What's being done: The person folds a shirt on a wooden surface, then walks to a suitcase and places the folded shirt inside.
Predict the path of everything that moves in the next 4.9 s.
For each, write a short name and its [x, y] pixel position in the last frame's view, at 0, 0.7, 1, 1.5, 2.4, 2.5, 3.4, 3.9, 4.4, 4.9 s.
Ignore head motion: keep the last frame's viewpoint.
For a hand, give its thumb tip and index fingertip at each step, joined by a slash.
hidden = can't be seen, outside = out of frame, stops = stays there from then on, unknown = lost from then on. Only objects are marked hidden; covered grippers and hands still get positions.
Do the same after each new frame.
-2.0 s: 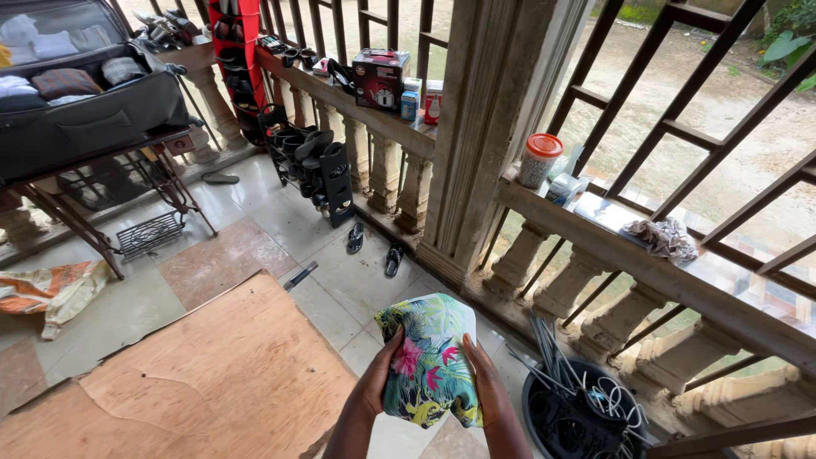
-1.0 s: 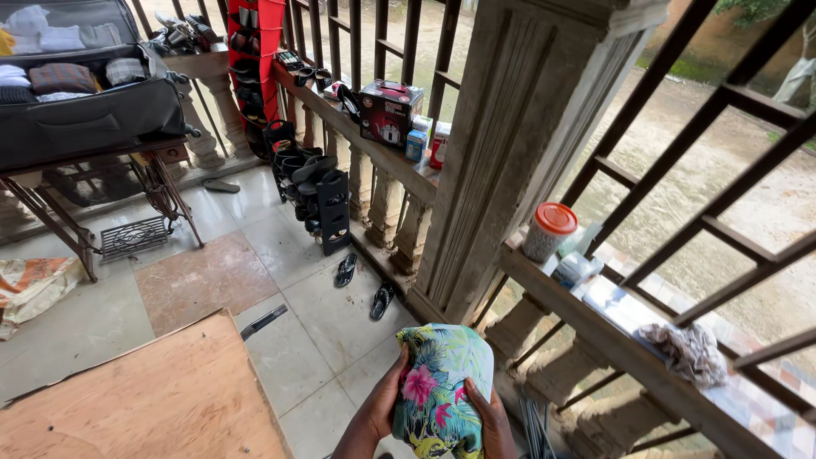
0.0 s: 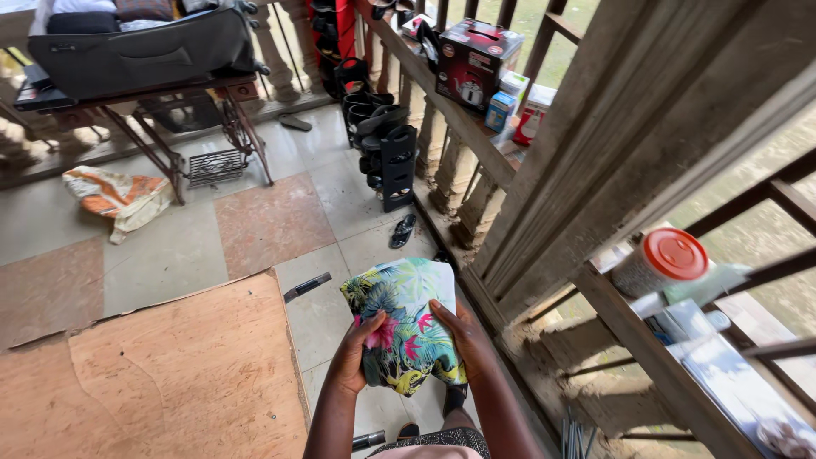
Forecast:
folded floral shirt: [405, 324] [415, 232] [390, 220] [330, 195] [275, 124] [265, 119] [179, 101] [125, 97] [85, 90] [68, 86]
left hand: [380, 316]/[394, 309] [389, 224]/[396, 232] [365, 220]/[369, 218] [305, 194]/[308, 195] [234, 119]/[250, 121] [226, 115]/[242, 117] [144, 105]/[159, 107] [86, 100]/[104, 101] [40, 87]/[63, 91] [24, 81]/[45, 86]
right hand: [436, 304]/[428, 294] [440, 210]/[430, 209] [405, 194]/[394, 198] [340, 170]/[334, 178] [286, 106]/[282, 115] [275, 101]/[273, 114] [181, 83]/[178, 93] [131, 79]/[129, 89] [94, 76]/[95, 85] [77, 72]/[76, 81]

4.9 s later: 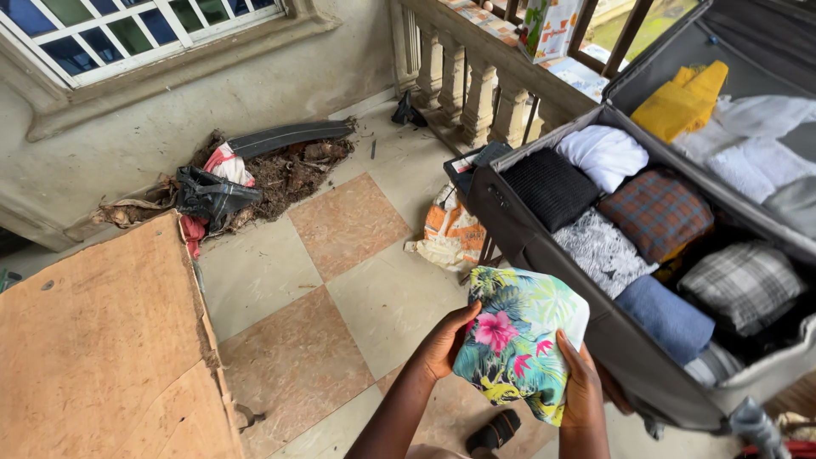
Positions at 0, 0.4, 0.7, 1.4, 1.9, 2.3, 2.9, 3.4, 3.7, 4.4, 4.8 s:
folded floral shirt: [520, 339] [560, 310] [606, 308] [764, 297] [814, 254] outside outside outside outside [811, 287] outside
left hand: [477, 303]/[502, 305] [517, 275]/[533, 270] [567, 271]/[583, 275] [733, 256]/[737, 270] [805, 215]/[799, 232] outside outside outside/[791, 282] outside/[808, 280] [789, 272]/[788, 277] outside
right hand: [564, 335]/[552, 321] [598, 309]/[584, 295] [651, 308]/[634, 295] outside/[801, 299] outside outside outside outside outside outside outside

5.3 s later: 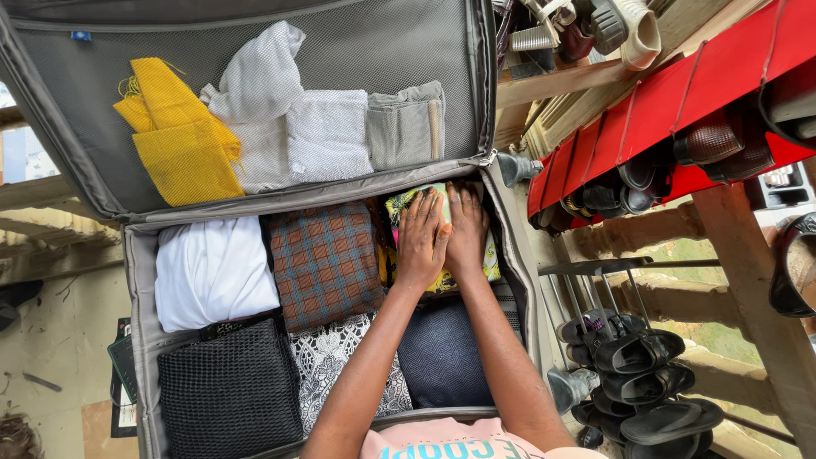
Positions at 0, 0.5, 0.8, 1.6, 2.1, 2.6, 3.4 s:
right hand: [435, 213]/[451, 182] [435, 211]/[447, 183] [447, 202]/[454, 188] [451, 208]/[456, 194] [438, 204]/[445, 182] [442, 201]/[454, 182] [433, 211]/[429, 187]

